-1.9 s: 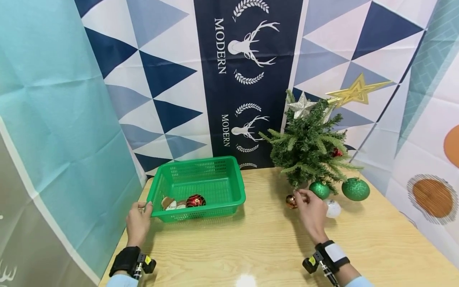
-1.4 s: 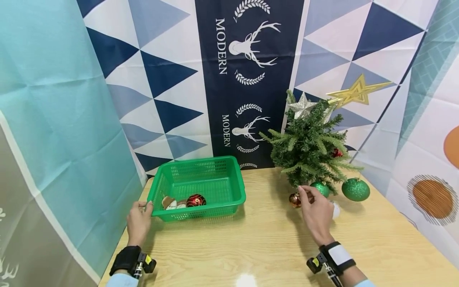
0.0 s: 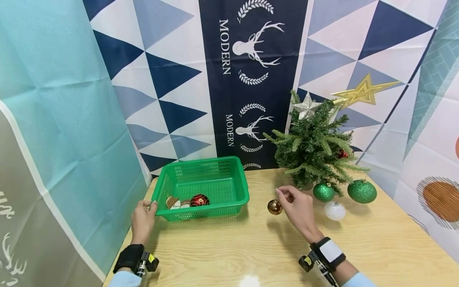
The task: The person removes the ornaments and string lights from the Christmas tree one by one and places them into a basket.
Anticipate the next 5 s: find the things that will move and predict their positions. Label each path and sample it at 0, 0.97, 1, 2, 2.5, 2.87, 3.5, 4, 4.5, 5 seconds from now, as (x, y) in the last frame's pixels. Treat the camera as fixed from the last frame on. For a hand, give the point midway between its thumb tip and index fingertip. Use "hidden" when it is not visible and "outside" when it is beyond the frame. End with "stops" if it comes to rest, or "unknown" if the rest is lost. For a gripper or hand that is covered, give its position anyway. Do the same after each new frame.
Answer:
small copper bauble: (275, 207) (261, 205) (261, 205) (250, 202) (243, 200) (238, 193) (232, 194) (227, 193) (225, 194) (222, 196)
right hand: (285, 192) (271, 186) (270, 186) (258, 183) (250, 181) (244, 180) (237, 180) (232, 180) (230, 181) (227, 181)

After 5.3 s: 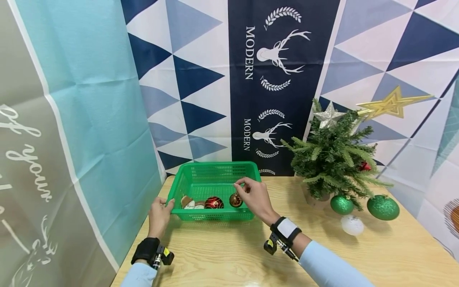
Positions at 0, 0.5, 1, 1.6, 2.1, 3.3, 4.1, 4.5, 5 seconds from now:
small copper bauble: (236, 200) (234, 201) (233, 204) (231, 206) stops
right hand: (242, 185) (240, 186) (239, 190) (237, 194) (236, 197) (236, 203) (312, 209) (373, 201) (362, 192)

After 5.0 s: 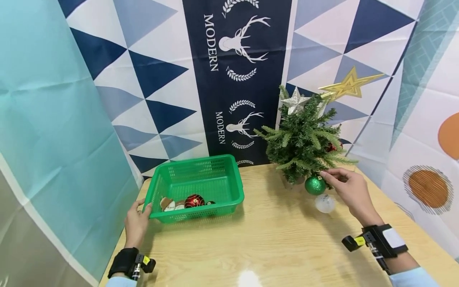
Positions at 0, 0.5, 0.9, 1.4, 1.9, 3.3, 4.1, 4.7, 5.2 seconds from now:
small green glitter bauble: (315, 185) (321, 181) (328, 179) (313, 181) (283, 180) (240, 188) (233, 190) stops
right hand: (331, 174) (339, 167) (343, 161) (324, 164) (292, 166) (246, 172) (239, 173) (239, 173) (235, 173)

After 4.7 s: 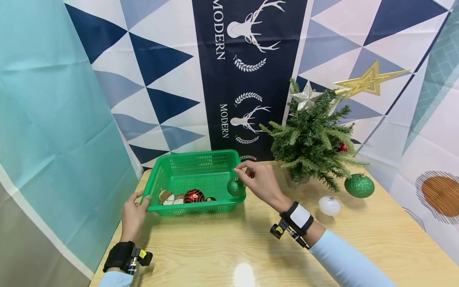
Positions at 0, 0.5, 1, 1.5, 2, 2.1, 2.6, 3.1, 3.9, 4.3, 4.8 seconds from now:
small green glitter bauble: (235, 187) (232, 186) (230, 187) (227, 189) (226, 190) (225, 191) (224, 192) (222, 194) (221, 196) stops
right hand: (243, 171) (238, 171) (236, 172) (232, 173) (231, 175) (231, 176) (229, 178) (228, 179) (226, 183) (226, 185) (227, 187)

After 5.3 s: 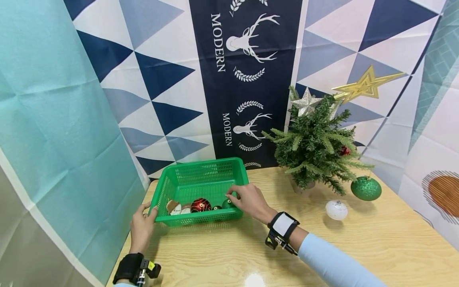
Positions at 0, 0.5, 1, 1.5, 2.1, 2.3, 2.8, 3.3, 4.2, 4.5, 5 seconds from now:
white bauble: (336, 210) (336, 210) (336, 210) (336, 210) (336, 210) (336, 210) (331, 208) (342, 210) (339, 202) (340, 201) (342, 199)
right hand: (234, 196) (235, 201) (251, 201) (354, 190) (351, 194) (350, 194) (344, 198) (354, 196) (356, 186) (353, 186) (349, 186)

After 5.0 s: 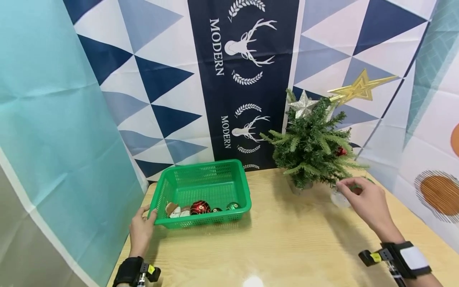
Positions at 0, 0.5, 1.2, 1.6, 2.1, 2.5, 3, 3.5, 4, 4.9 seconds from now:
white bauble: (340, 199) (319, 205) (314, 200) (291, 199) (287, 196) (282, 198) (276, 198) (270, 196) (260, 195) (248, 198)
right hand: (346, 186) (333, 193) (315, 186) (306, 184) (297, 182) (291, 181) (285, 182) (279, 181) (269, 180) (254, 182)

